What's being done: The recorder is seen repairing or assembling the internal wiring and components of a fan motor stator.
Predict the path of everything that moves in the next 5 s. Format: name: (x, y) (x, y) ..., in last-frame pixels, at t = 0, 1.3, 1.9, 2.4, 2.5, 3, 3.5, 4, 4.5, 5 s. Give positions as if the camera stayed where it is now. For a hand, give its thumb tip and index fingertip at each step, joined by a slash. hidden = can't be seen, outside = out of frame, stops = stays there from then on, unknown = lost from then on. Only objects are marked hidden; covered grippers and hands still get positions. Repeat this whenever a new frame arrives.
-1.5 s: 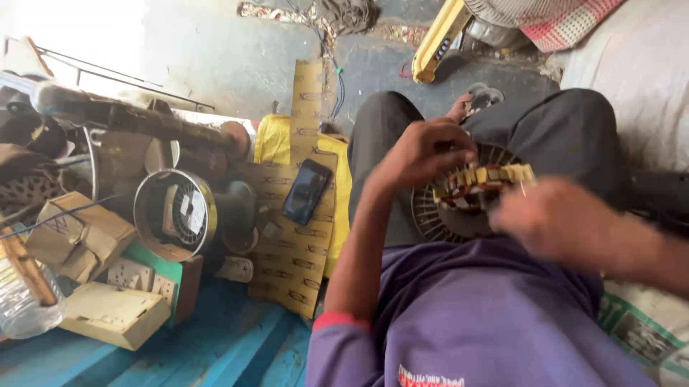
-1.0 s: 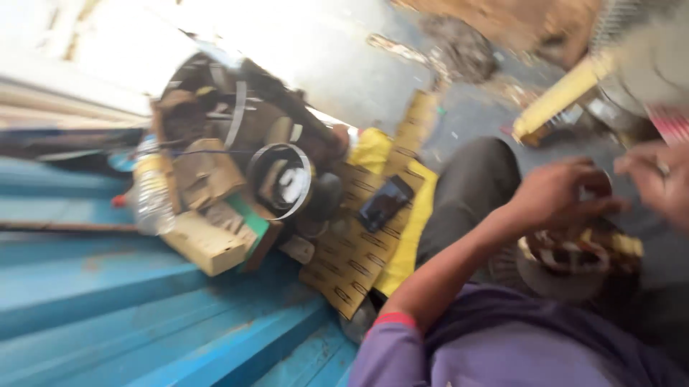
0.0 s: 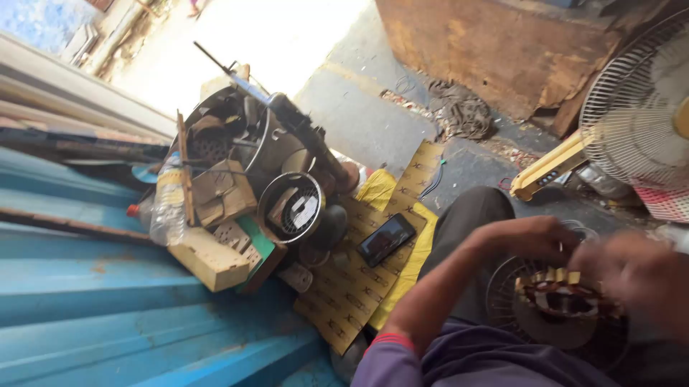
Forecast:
fan motor stator with copper coils and yellow insulation: (565, 296) (572, 312) (604, 301) (587, 317) (595, 311) (566, 318) (597, 312) (604, 311) (596, 309) (584, 316)
thin copper winding wire: hidden (593, 249) (624, 302) (595, 350) (607, 359) (607, 305) (607, 256) (612, 292) (616, 361) (628, 259)
left hand: (573, 259)/(575, 250) (589, 279)/(575, 272) (581, 320)/(605, 319) (579, 289)/(590, 283) (579, 308)/(600, 303) (585, 280)/(590, 272) (600, 279)/(598, 270) (594, 326)/(614, 320) (577, 293)/(583, 284) (624, 273)/(610, 269)
right hand: (590, 289)/(582, 277) (597, 259)/(599, 251) (639, 316)/(637, 304) (616, 358)/(616, 357) (652, 379)/(634, 368) (606, 313)/(609, 309) (618, 256)/(629, 258) (626, 289)/(629, 281) (630, 385)/(633, 377) (644, 249)/(652, 244)

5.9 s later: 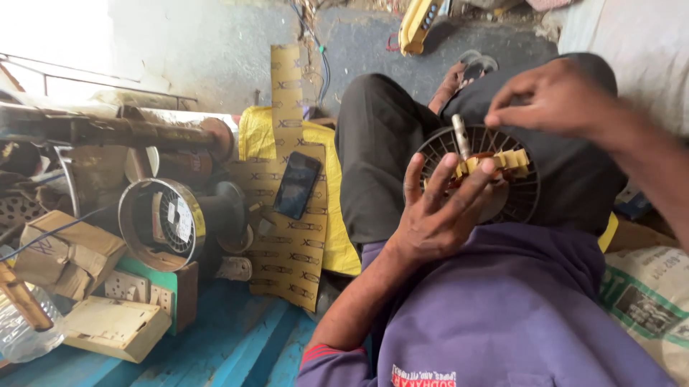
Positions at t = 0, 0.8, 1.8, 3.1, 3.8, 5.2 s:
fan motor stator with copper coils and yellow insulation: (482, 169) (479, 183) (476, 180) (447, 181) (452, 178) (484, 154)
thin copper winding wire: (486, 133) (475, 136) (487, 206) hidden hidden (480, 141)
left hand: (481, 192)/(486, 183) (470, 173)/(472, 165) (458, 161)/(465, 153) (458, 141)/(458, 130) (465, 145)/(453, 136) (480, 177)/(457, 116)
right hand: (496, 124)/(498, 113) (480, 118)/(487, 114) (513, 218)/(503, 214) (486, 174)/(479, 178) (493, 184)/(487, 181) (496, 184)/(479, 143)

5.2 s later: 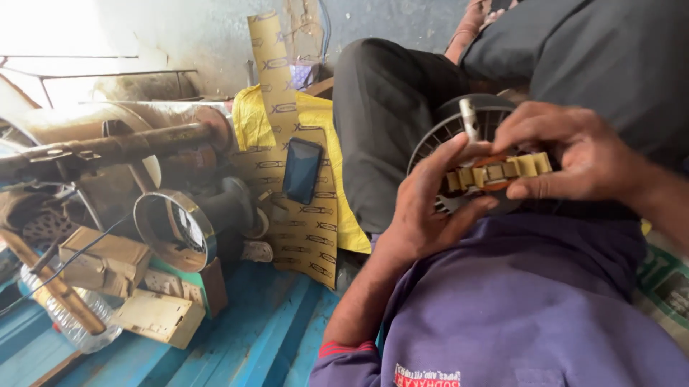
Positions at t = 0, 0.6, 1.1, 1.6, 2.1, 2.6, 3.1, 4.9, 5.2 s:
fan motor stator with copper coils and yellow insulation: (496, 174) (489, 179) (472, 215) (460, 187) (470, 172) (495, 190) (492, 202) (525, 194) (506, 195)
thin copper winding wire: (493, 153) hidden hidden hidden hidden hidden hidden hidden (527, 170)
left hand: (491, 201)/(458, 142) (482, 203)/(453, 142) (457, 230)/(445, 172) (450, 201)/(451, 193) (443, 187)/(455, 179) (461, 197)/(447, 175) (466, 207)/(443, 185) (508, 244)/(506, 205) (493, 220)/(495, 189)
right hand: (513, 202)/(491, 154) (500, 205)/(493, 162) (486, 242)/(478, 206) (464, 207)/(454, 172) (460, 184)/(455, 155) (502, 175)/(506, 143) (504, 192)/(512, 162) (574, 164)/(556, 160) (538, 175)/(534, 160)

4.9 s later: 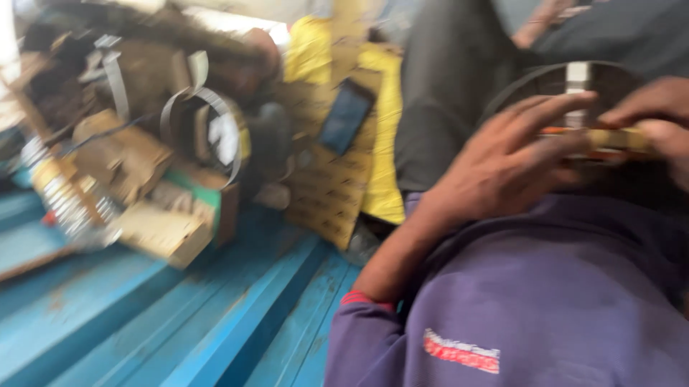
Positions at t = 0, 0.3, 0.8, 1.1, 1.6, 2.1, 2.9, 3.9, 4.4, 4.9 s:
fan motor stator with copper coils and yellow insulation: (592, 143) (574, 139) (537, 144) (589, 130) (581, 145) (576, 143) (583, 137) (554, 143) (592, 148) (568, 152)
thin copper winding wire: hidden (597, 121) (597, 159) (597, 183) (602, 102) (578, 199) hidden hidden (577, 81) (628, 116)
left hand: (572, 183)/(594, 128) (559, 159)/(576, 119) (565, 98)/(561, 90) (577, 159)/(602, 145) (554, 173)/(573, 164) (555, 112)/(576, 101) (564, 172)/(603, 162) (572, 77)/(570, 38) (562, 131)/(581, 118) (567, 181)/(593, 168)
right hand: (644, 128)/(622, 124) (609, 128)/(608, 111) (585, 116)/(585, 105) (634, 198)/(623, 187) (618, 93)/(624, 80) (604, 227)/(593, 213) (666, 127)/(651, 121) (579, 73)/(614, 53) (590, 64)/(594, 60) (632, 128)/(638, 119)

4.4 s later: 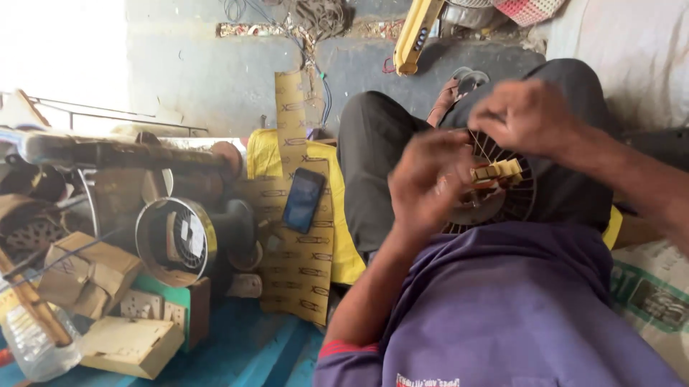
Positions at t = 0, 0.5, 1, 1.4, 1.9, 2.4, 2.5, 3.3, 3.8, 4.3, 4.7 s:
fan motor stator with copper coils and yellow insulation: (481, 177) (474, 185) (472, 184) (477, 182) (476, 184) (468, 179) (473, 165) (473, 172) (474, 181) (468, 182) (467, 179)
thin copper winding wire: (472, 133) (514, 152) (491, 217) (472, 105) (495, 166) (484, 210) (486, 207) (510, 164) (464, 114) (476, 146) (488, 207)
left hand: (457, 169)/(466, 157) (481, 207)/(494, 193) (460, 168)/(464, 159) (470, 125)/(464, 113) (464, 210)/(495, 196) (462, 167)/(462, 158) (466, 177)/(470, 170) (481, 203)/(493, 183) (476, 127)/(458, 124) (477, 200)/(480, 190) (458, 185)/(462, 172)
right hand: (475, 121)/(478, 118) (519, 161)/(522, 154) (510, 223)/(517, 221) (472, 95)/(490, 83) (503, 167)/(506, 158) (509, 224)/(506, 223) (504, 224)/(505, 213) (516, 174)/(519, 160) (471, 102)/(495, 102) (484, 146)/(483, 134) (508, 215)/(502, 211)

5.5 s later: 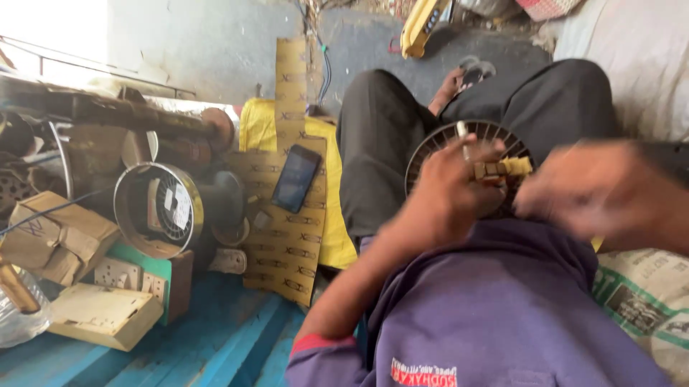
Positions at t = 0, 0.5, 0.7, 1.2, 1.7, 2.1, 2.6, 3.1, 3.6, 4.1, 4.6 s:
fan motor stator with copper coils and yellow insulation: (488, 172) (473, 183) (479, 181) (479, 183) (478, 188) (489, 181) (485, 190) (481, 176) (477, 161) (488, 154) (480, 153)
thin copper winding wire: hidden hidden hidden (488, 211) (510, 201) (528, 192) (479, 113) (487, 144) (496, 200) (478, 144) (462, 131)
left hand: (499, 198)/(496, 182) (464, 163)/(465, 165) (478, 209)/(491, 206) (466, 160)/(473, 150) (479, 132)/(477, 126) (476, 208)/(493, 197) (495, 144)/(486, 134) (482, 199)/(490, 192) (483, 179)/(481, 157) (485, 175)/(476, 127) (493, 157)/(478, 102)
right hand: (529, 204)/(528, 194) (497, 210)/(501, 210) (539, 186)/(531, 179) (509, 216)/(506, 218) (490, 123)/(487, 108) (541, 207)/(532, 192) (480, 114)/(487, 102) (495, 143)/(496, 131) (517, 224)/(506, 210) (476, 129)/(474, 123) (468, 123)/(470, 117)

